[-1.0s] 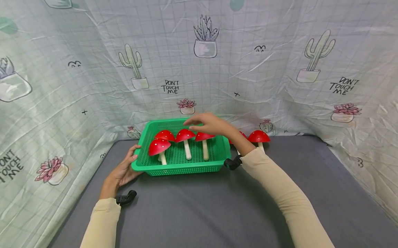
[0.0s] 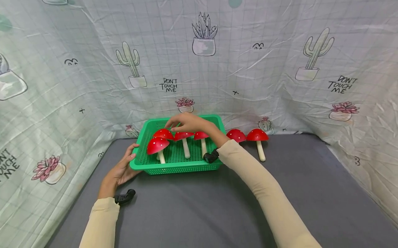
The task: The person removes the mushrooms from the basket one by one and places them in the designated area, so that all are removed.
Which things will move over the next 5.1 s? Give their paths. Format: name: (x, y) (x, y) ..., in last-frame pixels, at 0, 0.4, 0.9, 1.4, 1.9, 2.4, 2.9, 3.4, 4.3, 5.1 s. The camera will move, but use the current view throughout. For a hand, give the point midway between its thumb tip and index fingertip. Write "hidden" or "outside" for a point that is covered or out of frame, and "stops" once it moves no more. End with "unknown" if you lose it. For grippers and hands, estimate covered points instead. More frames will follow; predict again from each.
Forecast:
red-capped toy mushroom: (159, 147) (159, 147) (159, 147) (158, 148) (160, 143) (173, 135) (191, 128) (201, 128) (220, 133) (229, 130)
right hand: (167, 131) (164, 136) (153, 141) (152, 147) (154, 142) (165, 135) (183, 127) (189, 126) (211, 127) (220, 124)

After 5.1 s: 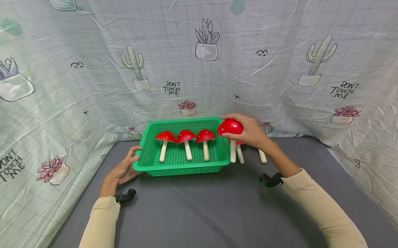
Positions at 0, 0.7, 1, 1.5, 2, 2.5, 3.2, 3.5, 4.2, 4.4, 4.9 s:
red-capped toy mushroom: (231, 132) (244, 133) (250, 134) (257, 135) (267, 135) (275, 132) (281, 134) (283, 135) (286, 136) stops
right hand: (223, 127) (237, 127) (243, 129) (251, 130) (262, 130) (270, 127) (277, 130) (280, 130) (282, 131) (283, 132) (283, 134)

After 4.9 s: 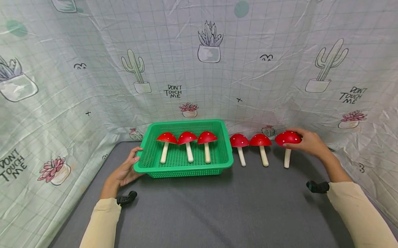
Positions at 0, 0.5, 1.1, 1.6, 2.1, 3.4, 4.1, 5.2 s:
right hand: (286, 138) (283, 138) (280, 139) (282, 137) (278, 137) (277, 140) (280, 140) (280, 133)

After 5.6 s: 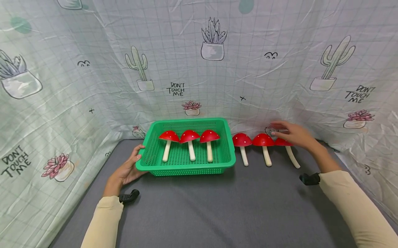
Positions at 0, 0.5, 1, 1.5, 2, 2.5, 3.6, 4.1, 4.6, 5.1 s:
red-capped toy mushroom: (210, 139) (210, 139) (210, 139) (210, 139) (210, 139) (210, 139) (209, 139) (209, 139) (209, 132) (211, 123)
right hand: (270, 129) (250, 127) (228, 124) (215, 120) (209, 123) (206, 126) (202, 136) (202, 138) (204, 130) (207, 120)

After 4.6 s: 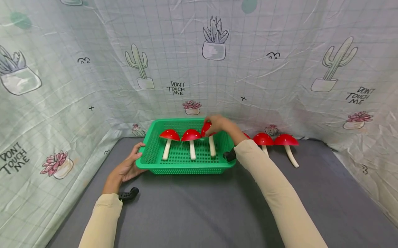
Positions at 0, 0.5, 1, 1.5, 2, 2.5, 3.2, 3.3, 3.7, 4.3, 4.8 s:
red-capped toy mushroom: (210, 132) (212, 123) (215, 120) (215, 126) (219, 129) (231, 126) (255, 134) (257, 136) (262, 145) (261, 153) (260, 158)
right hand: (204, 130) (207, 120) (211, 117) (210, 122) (210, 127) (222, 124) (247, 127) (250, 129) (255, 139) (255, 149) (254, 155)

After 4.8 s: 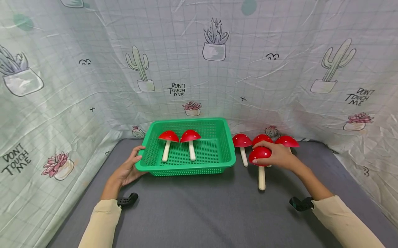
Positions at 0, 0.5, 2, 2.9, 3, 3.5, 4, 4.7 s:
red-capped toy mushroom: (261, 159) (257, 164) (253, 167) (253, 171) (251, 171) stops
right hand: (255, 156) (250, 160) (245, 162) (252, 166) (249, 167) (249, 166) (248, 160) (238, 147)

